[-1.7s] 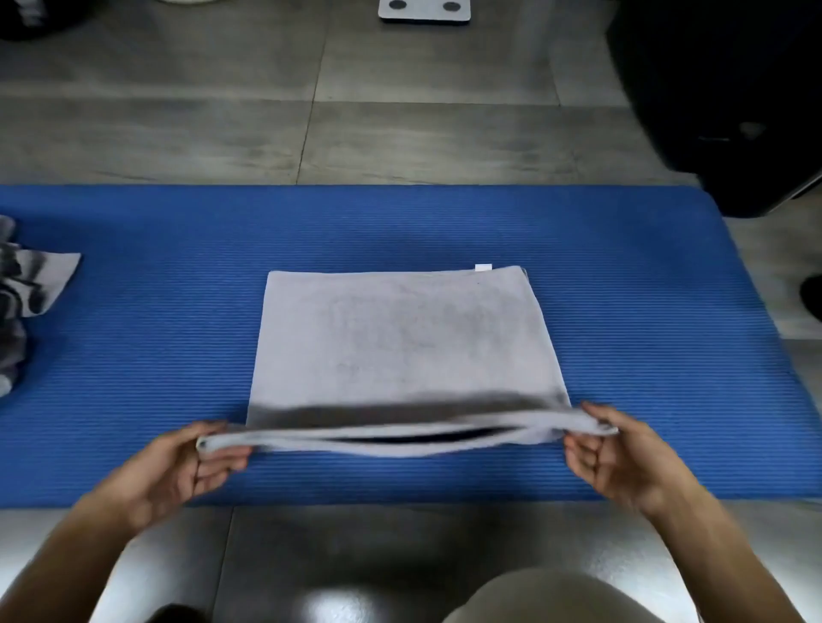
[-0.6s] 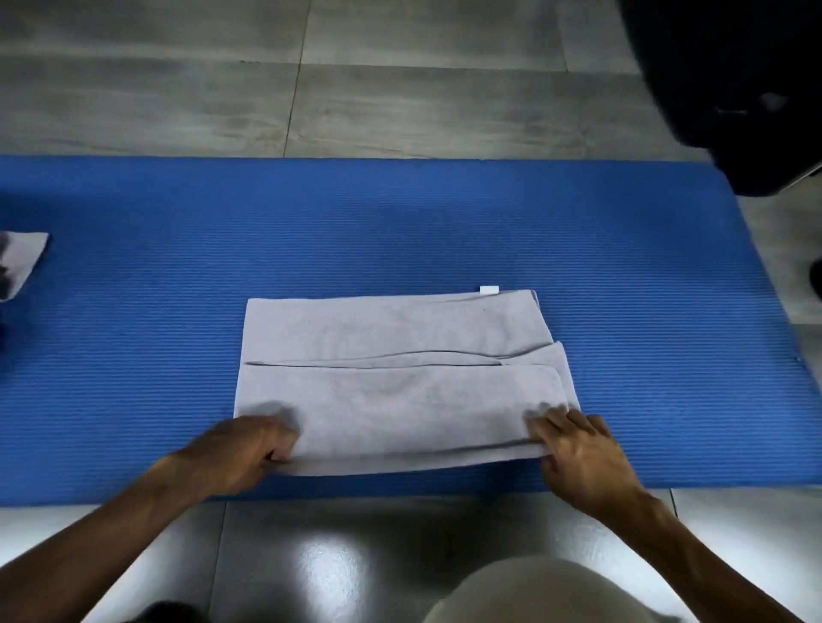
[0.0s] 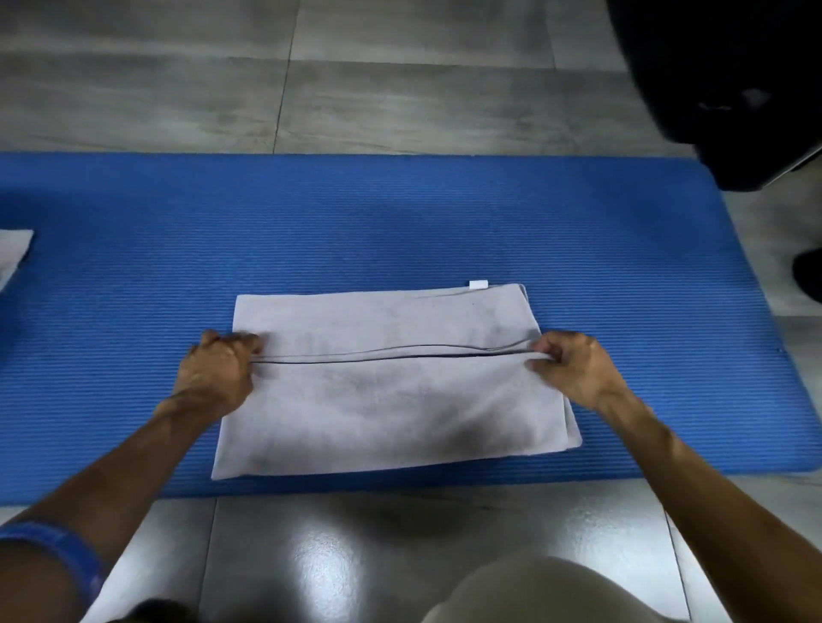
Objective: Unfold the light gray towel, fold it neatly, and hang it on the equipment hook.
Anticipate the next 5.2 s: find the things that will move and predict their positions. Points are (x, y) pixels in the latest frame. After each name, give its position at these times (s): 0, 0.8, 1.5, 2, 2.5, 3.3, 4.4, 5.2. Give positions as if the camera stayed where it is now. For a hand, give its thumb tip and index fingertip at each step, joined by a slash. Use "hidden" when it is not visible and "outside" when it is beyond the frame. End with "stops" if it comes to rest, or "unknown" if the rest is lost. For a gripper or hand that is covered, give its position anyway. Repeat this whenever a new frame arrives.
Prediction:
light gray towel: (396, 383) (392, 353) (397, 356) (442, 335) (478, 339) (469, 345) hidden hidden
left hand: (248, 367)/(256, 348) (233, 292)/(247, 289) (255, 390)/(227, 376) (370, 364)/(366, 353) (435, 393)/(444, 370) (407, 370)/(446, 330) unknown
right hand: (529, 366)/(537, 363) (521, 288)/(522, 285) (470, 357)/(481, 321) (401, 313)/(392, 309) (530, 325)/(521, 289) (519, 330)/(530, 302) unknown

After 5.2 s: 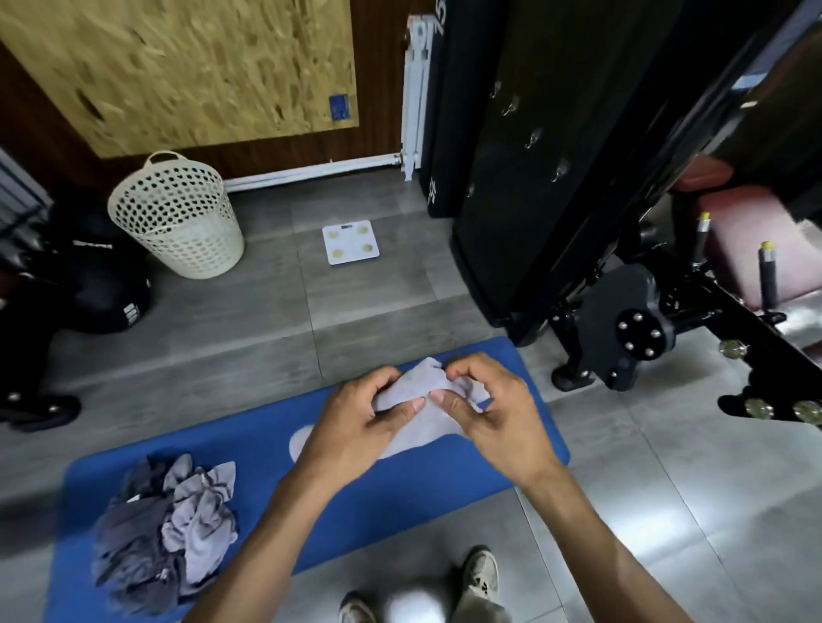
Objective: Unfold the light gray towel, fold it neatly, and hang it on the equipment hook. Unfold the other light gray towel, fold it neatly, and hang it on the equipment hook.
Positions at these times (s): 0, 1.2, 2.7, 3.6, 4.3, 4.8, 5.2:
light gray towel: (414, 405) (371, 89) outside outside outside hidden hidden
left hand: (421, 397)/(411, 400) (387, 120)/(378, 121) outside outside (473, 28)/(508, 11) (427, 252)/(468, 268) (293, 491)/(306, 561)
right hand: (433, 391)/(446, 387) (393, 108)/(400, 106) outside outside (419, 71)/(443, 105) (370, 220)/(378, 259) (304, 363)/(284, 430)

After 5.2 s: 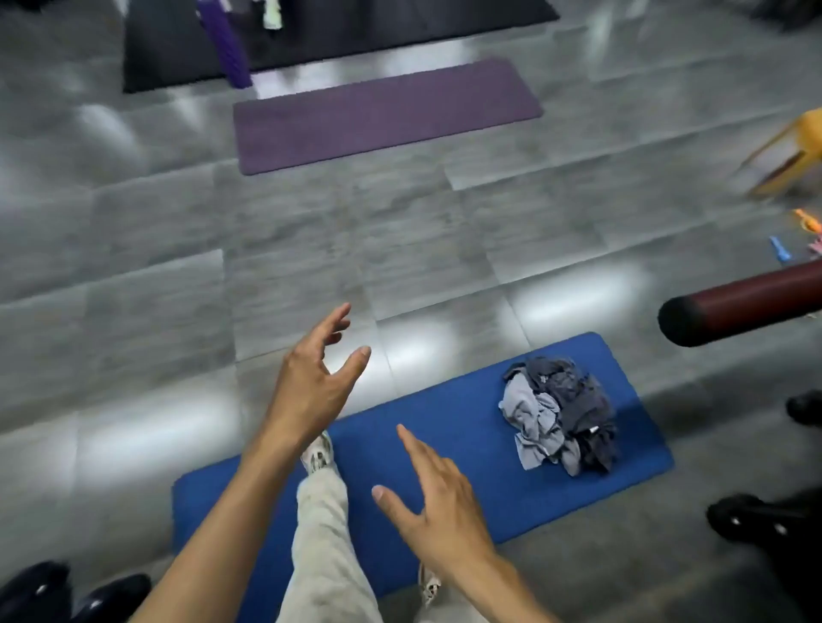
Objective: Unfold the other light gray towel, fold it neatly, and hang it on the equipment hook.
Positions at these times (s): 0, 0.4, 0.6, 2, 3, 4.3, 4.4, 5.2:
light gray towel: (534, 421) (534, 421) (534, 421) (534, 421) (534, 421) (606, 408) (622, 406) (615, 325)
left hand: (368, 350)/(350, 304) (399, 203)/(405, 178) (426, 159)/(437, 139) (699, 224)/(722, 237) (596, 367)/(598, 379) (614, 364)/(619, 361) (628, 356)/(625, 350) (689, 258)/(708, 242)
right hand: (377, 485)/(401, 420) (355, 279)/(392, 278) (368, 240)/(405, 236) (627, 220)/(641, 240) (565, 366)/(561, 375) (635, 392)/(664, 391) (646, 385)/(676, 385) (623, 290)/(650, 302)

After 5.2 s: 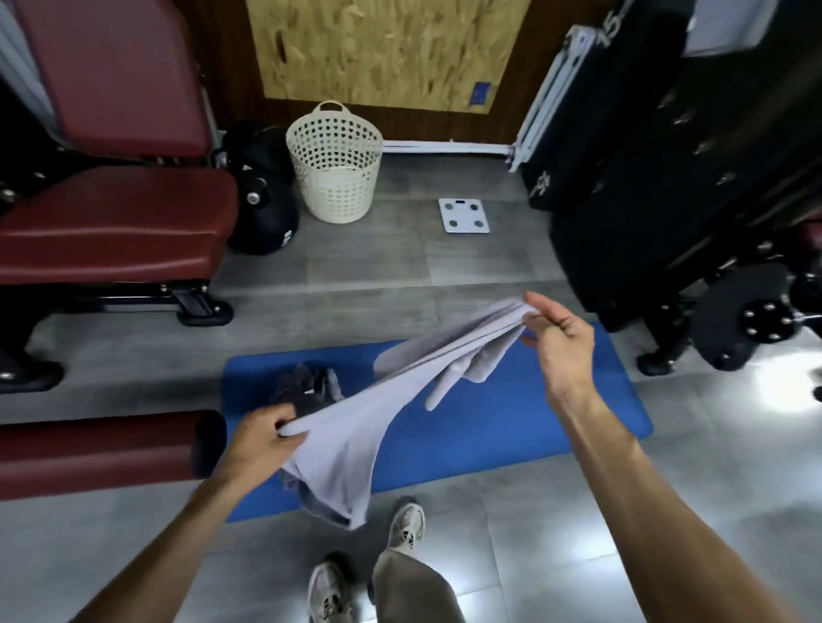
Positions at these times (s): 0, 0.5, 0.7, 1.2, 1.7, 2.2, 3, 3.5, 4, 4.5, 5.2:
light gray towel: (385, 398) (498, 419) (588, 437) (695, 455) (712, 379) (739, 356) (768, 331) (790, 340) (753, 335) (755, 338) (785, 356)
left hand: (307, 431)/(288, 436) (463, 350)/(435, 347) (551, 332)/(544, 331) (813, 358)/outside outside/(789, 318) (674, 377)/(658, 365) outside outside outside/(808, 339) outside outside
right hand: (529, 322)/(523, 298) (664, 404)/(665, 429) (733, 431)/(771, 464) (786, 510)/(773, 476) (815, 363)/(805, 384) outside outside outside outside (776, 344)/(782, 341) outside

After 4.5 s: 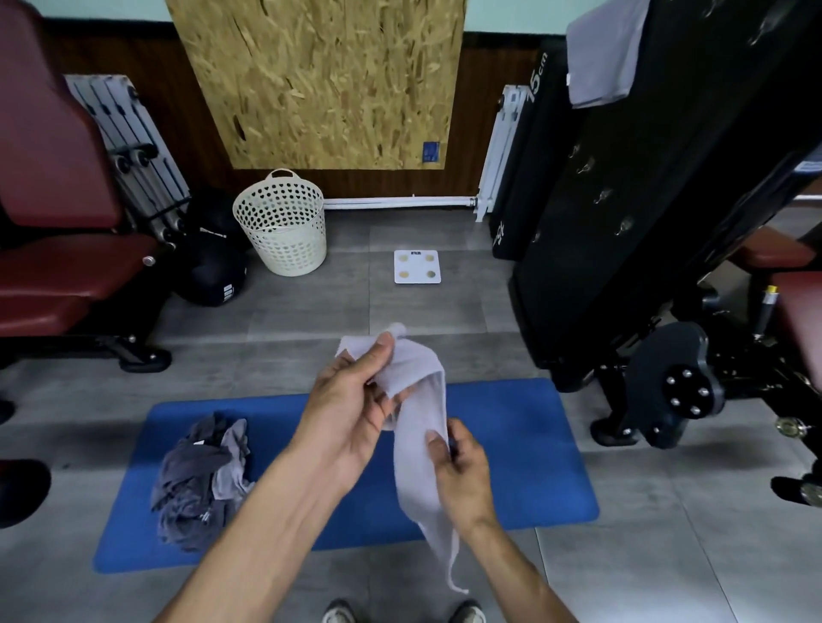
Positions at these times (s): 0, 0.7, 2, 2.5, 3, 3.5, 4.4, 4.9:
light gray towel: (417, 424) (448, 450) (440, 387) (468, 399) (453, 482) (414, 483) (425, 415) (426, 449)
left hand: (390, 340)/(406, 334) (438, 384)/(428, 381) (372, 323)/(347, 344) (359, 344)/(327, 363) (342, 463)/(302, 464) (327, 436)/(316, 440) (352, 454)/(355, 453) (356, 504)/(359, 496)
right hand: (430, 433)/(426, 431) (450, 391)/(457, 389) (553, 376)/(549, 368) (609, 383)/(585, 378) (625, 461)/(601, 452) (543, 435)/(533, 424) (499, 436)/(497, 435) (502, 491)/(499, 486)

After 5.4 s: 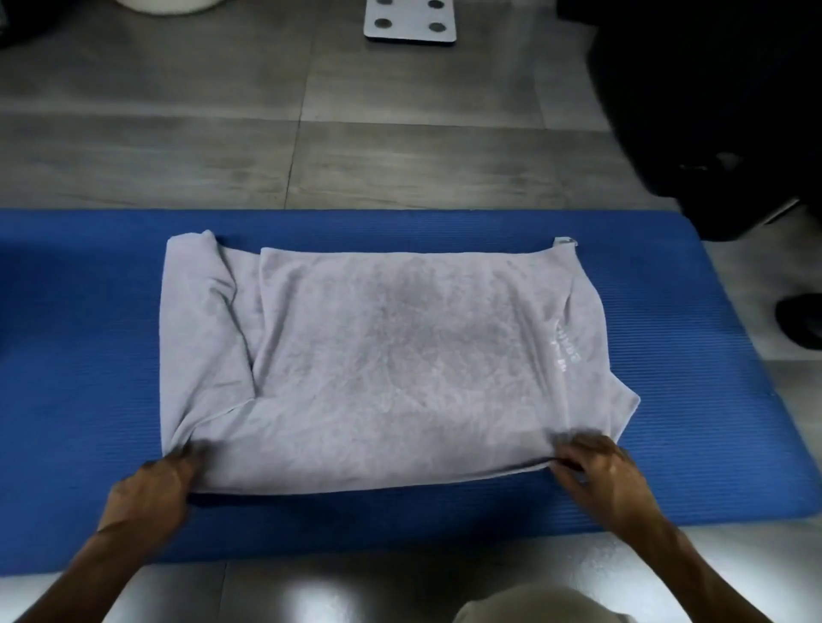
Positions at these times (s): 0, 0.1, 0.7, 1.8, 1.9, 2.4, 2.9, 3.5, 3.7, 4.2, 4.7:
light gray towel: (392, 367) (384, 373) (380, 371) (388, 373) (389, 372) (433, 365) (386, 340) (319, 346) (299, 337) (275, 322) (287, 336)
left hand: (194, 478)/(204, 442) (215, 469)/(215, 445) (368, 427)/(387, 379) (406, 428)/(433, 362) (407, 429)/(434, 361) (407, 425)/(419, 363) (202, 390)/(202, 391) (118, 439)/(111, 420) (151, 440)/(132, 402) (152, 453)/(129, 397) (116, 480)/(91, 436)
right hand: (561, 466)/(562, 465) (578, 439)/(577, 432) (666, 421)/(670, 436) (587, 281)/(605, 271) (600, 280)/(623, 263) (404, 339)/(397, 323) (379, 366)/(375, 336) (282, 405)/(294, 369) (280, 407)/(289, 369) (281, 410)/(288, 368) (280, 408)/(294, 361)

